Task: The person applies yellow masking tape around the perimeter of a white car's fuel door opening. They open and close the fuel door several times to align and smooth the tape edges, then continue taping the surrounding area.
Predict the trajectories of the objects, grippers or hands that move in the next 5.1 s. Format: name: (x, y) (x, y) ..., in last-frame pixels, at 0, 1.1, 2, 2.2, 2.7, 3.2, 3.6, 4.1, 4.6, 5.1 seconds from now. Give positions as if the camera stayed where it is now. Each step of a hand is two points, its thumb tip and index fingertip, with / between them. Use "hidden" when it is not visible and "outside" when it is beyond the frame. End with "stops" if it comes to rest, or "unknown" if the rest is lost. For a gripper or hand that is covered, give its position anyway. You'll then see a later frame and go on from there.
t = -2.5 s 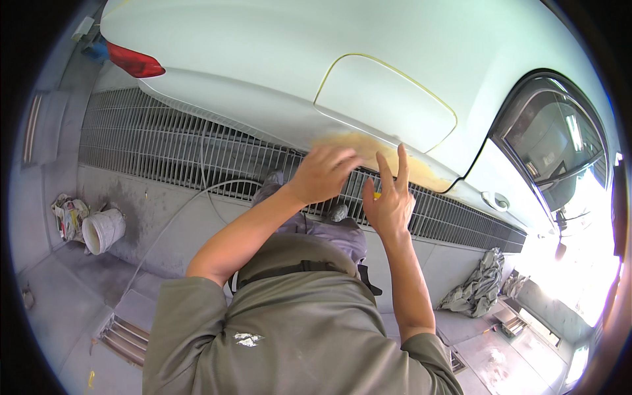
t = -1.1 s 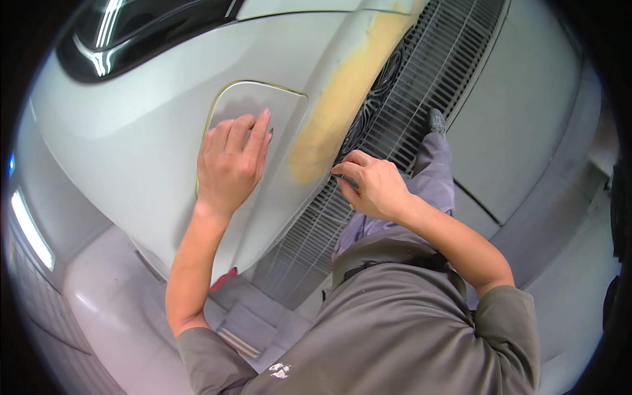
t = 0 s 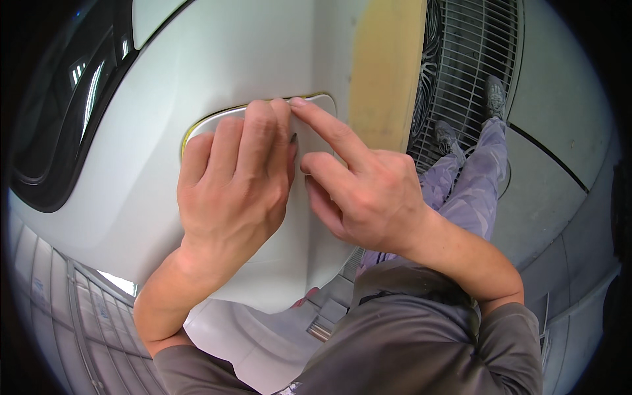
yellow masking tape roll: hidden (375, 214) (387, 221) (414, 226) (429, 249) (434, 262) (440, 286) (505, 318) (504, 356) (505, 337)
white fuel door cover: (291, 183) (291, 183) (291, 183) (291, 183) (283, 183) (303, 194) (345, 193) (371, 224) (541, 113) (437, 146)
black hinged inner fuel flap: hidden hidden hidden hidden hidden hidden hidden (261, 332) (368, 314) outside
left hand: (273, 139)/(272, 102) (270, 161)/(262, 111) (305, 196)/(292, 172) (377, 251)/(346, 266) (374, 240)/(352, 255) (387, 281)/(366, 295) (400, 373)/(381, 375) (397, 382)/(311, 335) (498, 351)/(469, 369) (497, 335)/(513, 309)
right hand: (328, 179)/(324, 174) (361, 193)/(359, 185) (368, 200)/(367, 191) (396, 198)/(393, 191) (426, 208)/(421, 211) (423, 225)/(415, 228) (435, 248)/(421, 236) (531, 285)/(526, 267) (532, 344)/(533, 325) (533, 353)/(532, 323)

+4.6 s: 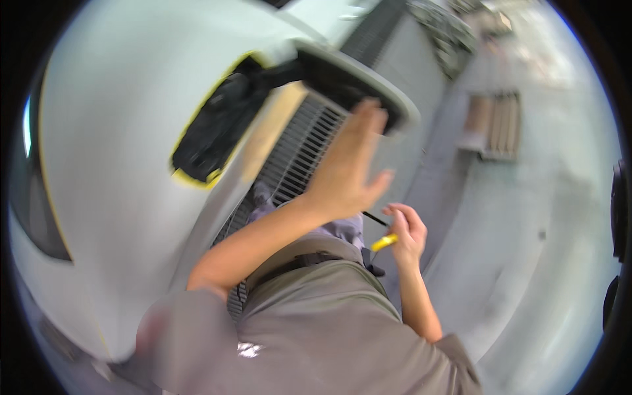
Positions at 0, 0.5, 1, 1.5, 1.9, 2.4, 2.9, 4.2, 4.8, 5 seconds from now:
yellow masking tape roll: (384, 242) (375, 224) (415, 257) (369, 268) (264, 237) (276, 226) (423, 182) (438, 183) (458, 205) (450, 200)
white fuel door cover: (363, 77) (347, 67) stops
small screwdriver: hidden hidden hidden hidden hidden hidden hidden (442, 174) (459, 190) (457, 195)
left hand: (378, 175)/(373, 116) (369, 223)/(367, 207) (412, 254)/(412, 249) (372, 271)/(370, 265) (279, 237)/(270, 229) (290, 223)/(289, 221) (434, 180)/(431, 174) (445, 175)/(443, 178) (461, 190)/(462, 192) (452, 180)/(456, 183)
right hand: (395, 212)/(387, 207) (399, 197)/(385, 193) (426, 262)/(419, 256) (369, 310)/(366, 304) (340, 325)/(338, 318) (377, 285)/(372, 281) (415, 252)/(411, 251) (435, 242)/(430, 242) (461, 198)/(457, 203) (459, 200)/(454, 204)

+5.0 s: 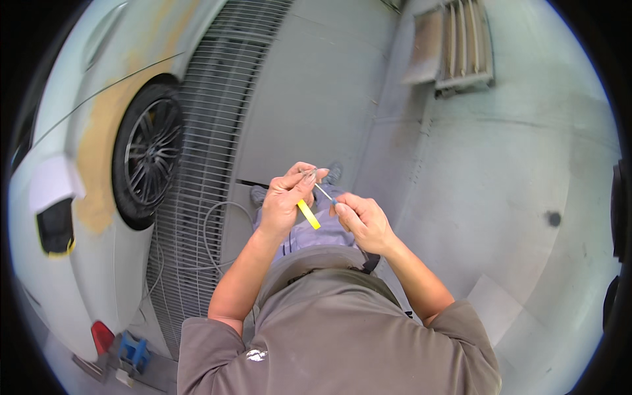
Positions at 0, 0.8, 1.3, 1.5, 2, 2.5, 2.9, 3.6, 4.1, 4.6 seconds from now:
yellow masking tape roll: (308, 214) (140, 258) (138, 232) (142, 245) (126, 236) (110, 237) (103, 231) (106, 224) stops
small screwdriver: (331, 198) (153, 214) (94, 191) (91, 196) (83, 193) (81, 190) hidden hidden hidden (81, 186)
left hand: (308, 177)/(323, 179) (119, 233)/(120, 225) (123, 195)/(132, 205) (134, 214)/(139, 194) (112, 203)/(113, 180) (91, 201)/(105, 182) (69, 193)/(92, 185) (71, 185)/(88, 180) (69, 183)/(89, 177) (69, 184)/(91, 174)
right hand: (335, 207)/(334, 213) (158, 223)/(155, 216) (99, 198)/(95, 187) (95, 204)/(92, 194) (92, 210)/(96, 202) (90, 203)/(98, 197) (83, 197)/(93, 194) (89, 200)/(96, 193) (81, 200)/(92, 194) (82, 199)/(89, 193)

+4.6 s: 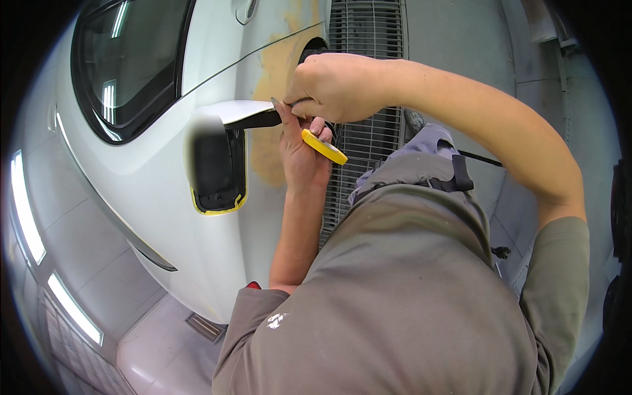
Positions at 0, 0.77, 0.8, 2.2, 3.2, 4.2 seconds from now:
yellow masking tape roll: (324, 147) (313, 187) (307, 189) (219, 138) (218, 136) hidden
white fuel door cover: (237, 111) (240, 116) (239, 116) (247, 107) (244, 101) (223, 114)
black hinged inner fuel flap: (255, 120) (255, 120) (255, 120) (255, 120) (255, 120) (245, 112)
small screwdriver: (299, 101) hidden hidden hidden hidden (342, 109)
left hand: (268, 106)/(301, 97) (279, 141)/(279, 138) (273, 145)/(268, 146) (245, 110)/(222, 109) (238, 108)/(219, 110) (365, 101)/(328, 109)
right hand: (301, 115)/(310, 110) (306, 129)/(312, 122) (302, 126)/(310, 119) (325, 108)/(319, 107) (317, 110)/(319, 108) (205, 93)/(249, 108)

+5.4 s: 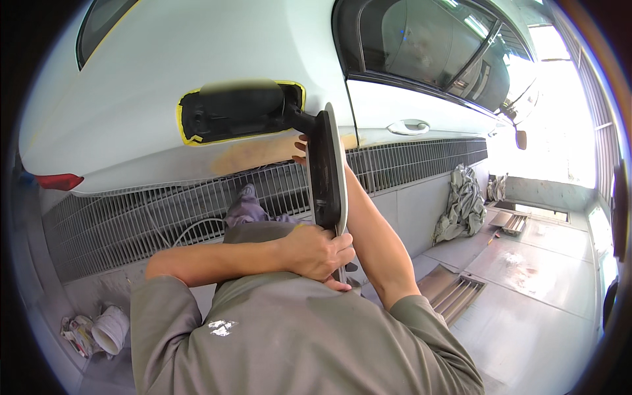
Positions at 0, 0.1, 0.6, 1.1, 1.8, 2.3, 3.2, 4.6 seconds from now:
yellow masking tape roll: hidden hidden hidden hidden hidden outside outside (464, 105)
white fuel door cover: (340, 173) (343, 172) (347, 177) (397, 183) (530, 27) outside (504, 2) hidden
small screwdriver: (342, 272) (347, 272) (351, 272) (389, 294) (481, 57) hidden hidden hidden
left hand: (348, 287)/(333, 255) (352, 287)/(335, 254) (359, 289)/(343, 258) (393, 318)/(389, 289) (491, 74)/(477, 38) outside outside (441, 128)/(455, 106)
right hand: (332, 114)/(306, 126) (332, 115)/(306, 125) (337, 126)/(313, 136) (421, 174)/(405, 165) (556, 66)/(554, 63) (532, 25)/(527, 22) (528, 27)/(525, 27) (460, 108)/(455, 97)

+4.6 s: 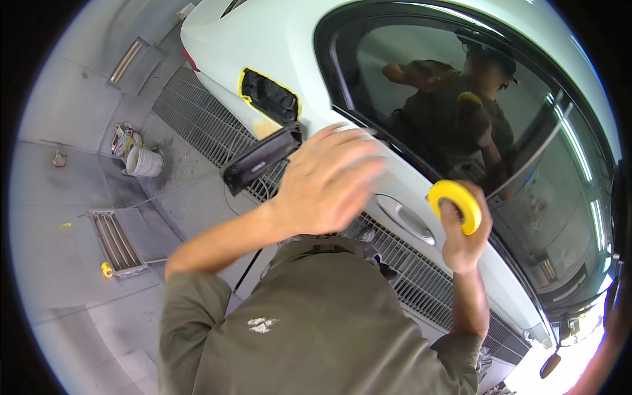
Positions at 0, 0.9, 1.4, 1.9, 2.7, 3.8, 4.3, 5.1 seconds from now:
yellow masking tape roll: (454, 206) (305, 211) (284, 169) (281, 168) (303, 160) (313, 166) stops
black hinged inner fuel flap: (262, 158) (289, 107) (282, 108) (281, 103) stops
left hand: (372, 191)/(388, 162) (299, 111)/(299, 96) (276, 127)/(277, 114) (252, 106)/(256, 108) (305, 118)/(306, 123) (311, 116)/(310, 121) (314, 114)/(316, 121) (310, 114)/(310, 117)
right hand: (444, 205)/(448, 188) (299, 208)/(304, 207) (277, 168)/(285, 164) (275, 156)/(284, 154) (295, 135)/(299, 139) (306, 132)/(307, 143) (308, 129)/(308, 142) (308, 126)/(306, 138)

